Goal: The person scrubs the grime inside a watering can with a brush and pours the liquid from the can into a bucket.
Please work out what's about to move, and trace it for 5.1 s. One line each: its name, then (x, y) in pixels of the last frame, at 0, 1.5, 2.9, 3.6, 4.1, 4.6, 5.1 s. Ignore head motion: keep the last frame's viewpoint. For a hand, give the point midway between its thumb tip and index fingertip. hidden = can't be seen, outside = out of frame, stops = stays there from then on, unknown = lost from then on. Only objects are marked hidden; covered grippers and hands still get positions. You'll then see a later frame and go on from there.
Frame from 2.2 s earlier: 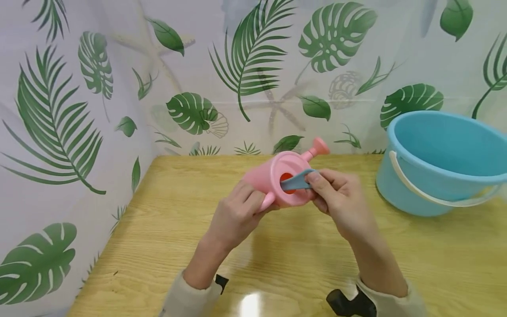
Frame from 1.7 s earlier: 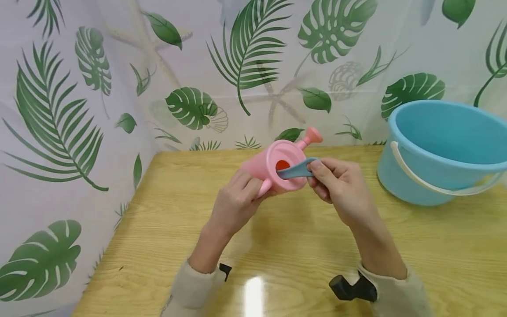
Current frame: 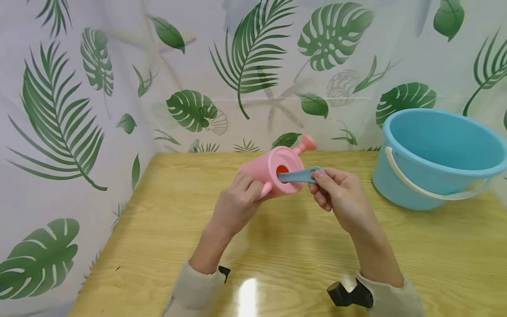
pink watering can: (273, 173) (271, 174) (261, 167) (266, 168) (262, 165) (270, 170) (269, 169)

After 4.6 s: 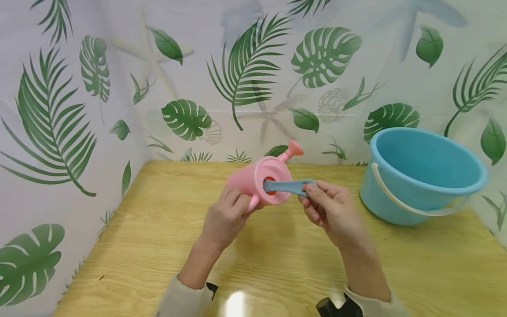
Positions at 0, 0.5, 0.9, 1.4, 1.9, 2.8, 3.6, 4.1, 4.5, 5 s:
right hand: (306, 191) (306, 190) (303, 192) (303, 192) (306, 188) (306, 183) (294, 189) (299, 189) (299, 190) (307, 187)

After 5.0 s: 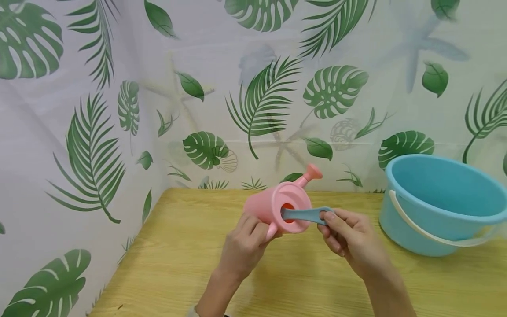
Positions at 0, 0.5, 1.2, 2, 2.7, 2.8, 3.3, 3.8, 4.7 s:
pink watering can: (278, 208) (277, 208) (280, 210) (282, 212) (283, 213) (283, 213) (282, 213) (282, 211) (290, 220)
blue scrub brush: (295, 215) (295, 215) (297, 215) (297, 221) (302, 221) (306, 220) (305, 218) (302, 219) (307, 233)
left hand: (280, 229) (281, 229) (284, 229) (285, 228) (284, 232) (285, 232) (284, 233) (284, 230) (289, 237)
right hand: (325, 216) (326, 216) (326, 215) (319, 215) (330, 214) (335, 212) (334, 213) (331, 212) (319, 230)

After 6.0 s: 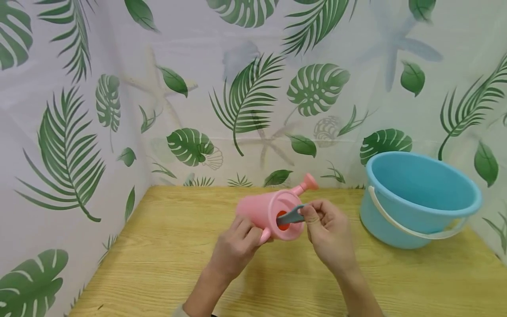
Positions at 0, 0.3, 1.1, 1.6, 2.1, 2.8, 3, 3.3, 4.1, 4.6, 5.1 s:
pink watering can: (271, 213) (268, 209) (265, 208) (262, 208) (260, 208) (262, 209) (261, 211) (261, 212) (264, 214) (264, 213) (259, 213)
blue scrub brush: (285, 219) (285, 214) (288, 213) (283, 213) (285, 211) (288, 211) (289, 210) (291, 210) (303, 210) (308, 208) (297, 216)
left hand: (272, 232) (270, 230) (265, 226) (263, 225) (261, 225) (262, 225) (262, 225) (262, 227) (265, 230) (265, 229) (262, 226)
right hand: (306, 205) (309, 203) (310, 206) (301, 210) (304, 210) (308, 210) (309, 210) (311, 209) (325, 202) (333, 198) (319, 215)

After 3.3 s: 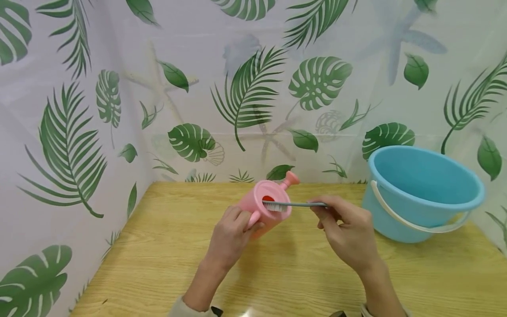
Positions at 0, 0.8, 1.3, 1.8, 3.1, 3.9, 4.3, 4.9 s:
blue scrub brush: (294, 204) (306, 204) (311, 203) (300, 210) (328, 200) (322, 206) stops
right hand: (314, 203) (328, 196) (336, 192) (321, 209) (331, 206) (327, 213) (327, 219) (327, 221)

